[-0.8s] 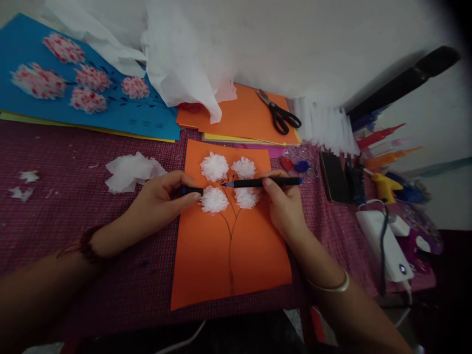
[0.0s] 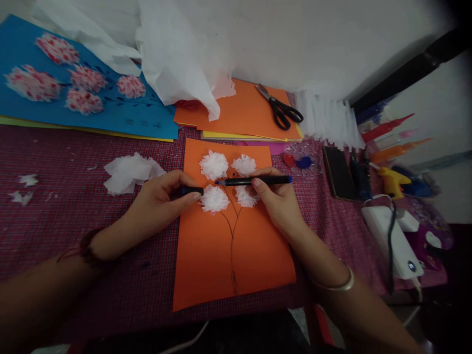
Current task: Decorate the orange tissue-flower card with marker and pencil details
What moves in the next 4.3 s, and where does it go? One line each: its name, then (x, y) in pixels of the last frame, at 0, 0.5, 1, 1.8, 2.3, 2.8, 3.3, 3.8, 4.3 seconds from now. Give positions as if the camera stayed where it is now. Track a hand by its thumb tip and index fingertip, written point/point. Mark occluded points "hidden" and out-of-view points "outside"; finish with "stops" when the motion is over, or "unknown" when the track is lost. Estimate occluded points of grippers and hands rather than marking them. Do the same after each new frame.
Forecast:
black marker with blue tip: (254, 181) (267, 180) (354, 166) (263, 195) (350, 165) (337, 167) (304, 180) (270, 189) (278, 185)
right hand: (252, 179)/(252, 178) (270, 174)/(269, 176) (348, 161)/(347, 165) (256, 195)/(254, 193) (350, 160)/(344, 162) (341, 160)/(346, 164) (301, 174)/(298, 173) (263, 188)/(261, 187) (271, 182)/(269, 183)

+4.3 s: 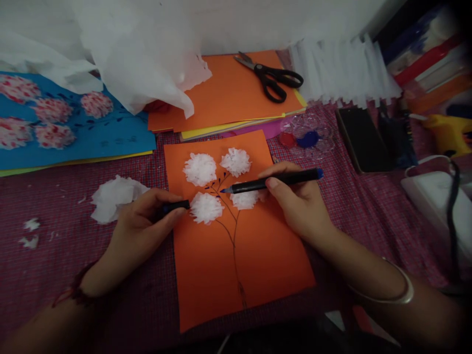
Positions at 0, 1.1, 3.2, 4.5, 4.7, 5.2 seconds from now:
black marker with blue tip: (272, 182) (266, 196) (369, 133) (268, 174) stops
right hand: (262, 179)/(261, 181) (252, 198)/(248, 194) (363, 128)/(365, 131) (259, 172)/(264, 171) (258, 172)/(263, 171) (263, 168)/(267, 167)

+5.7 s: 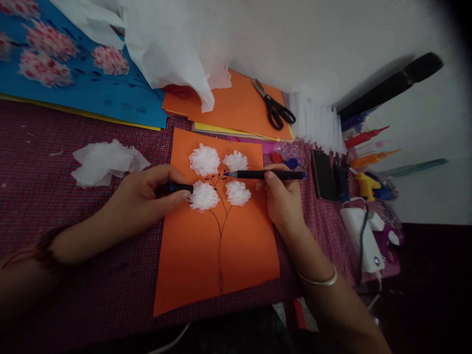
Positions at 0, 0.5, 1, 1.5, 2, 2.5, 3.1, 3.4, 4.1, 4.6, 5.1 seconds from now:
black marker with blue tip: (265, 174) (267, 181) (262, 184) (262, 184) (339, 168) (329, 170) (296, 203) (275, 213) (267, 210) (265, 210) (273, 212)
right hand: (265, 171)/(266, 171) (263, 179)/(262, 176) (254, 181)/(255, 181) (253, 182)/(254, 182) (331, 161)/(332, 163) (320, 165)/(324, 166) (304, 202)/(293, 197) (270, 210)/(264, 205) (259, 207)/(256, 202) (253, 208)/(250, 201) (265, 206)/(261, 203)

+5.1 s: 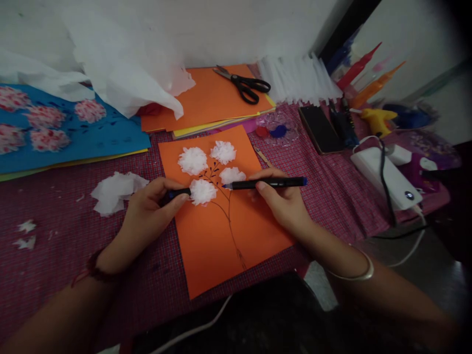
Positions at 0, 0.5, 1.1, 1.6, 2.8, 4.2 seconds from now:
black marker with blue tip: (264, 184) (261, 187) (319, 157) (329, 127) (261, 186) (298, 164)
right hand: (255, 181)/(252, 180) (251, 186)/(248, 184) (316, 146)/(307, 150) (324, 117)/(319, 124) (254, 185)/(252, 183) (294, 158)/(290, 159)

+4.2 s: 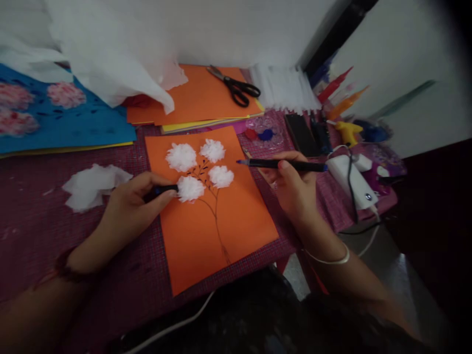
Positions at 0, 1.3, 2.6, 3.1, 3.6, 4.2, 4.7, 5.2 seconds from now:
black marker with blue tip: (282, 164) (255, 190) (248, 187) (291, 153) (298, 134) (259, 167) (245, 167) (241, 170)
black and blue marker cap: (166, 189) (167, 189) (168, 189) (169, 188) (165, 189) (186, 211) (196, 217) (196, 217)
left hand: (176, 191)/(173, 187) (176, 191)/(173, 189) (177, 191)/(172, 189) (176, 191)/(172, 188) (175, 190)/(173, 186) (187, 214)/(190, 207) (200, 219)/(204, 216) (200, 219)/(204, 217)
right hand: (279, 159)/(275, 160) (250, 188)/(247, 186) (241, 187)/(238, 184) (303, 144)/(288, 146) (293, 123)/(299, 131) (251, 164)/(252, 165) (231, 168)/(234, 170) (230, 170)/(234, 172)

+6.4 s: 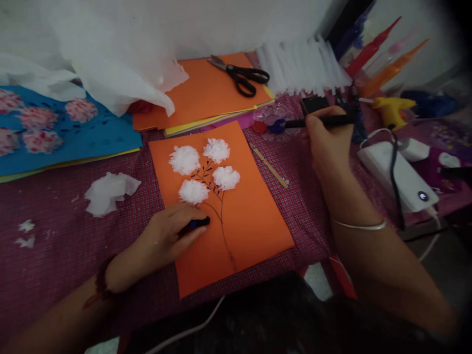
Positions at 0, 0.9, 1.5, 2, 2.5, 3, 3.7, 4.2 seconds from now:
black marker with blue tip: (316, 122) (247, 176) (348, 114) (320, 122) (253, 176) (250, 178) (275, 173) (269, 204)
right hand: (306, 113)/(311, 120) (233, 178)/(238, 178) (338, 104)/(341, 114) (311, 117)/(319, 118) (244, 173)/(250, 175) (238, 176)/(245, 178) (266, 165)/(270, 171) (260, 202)/(258, 197)

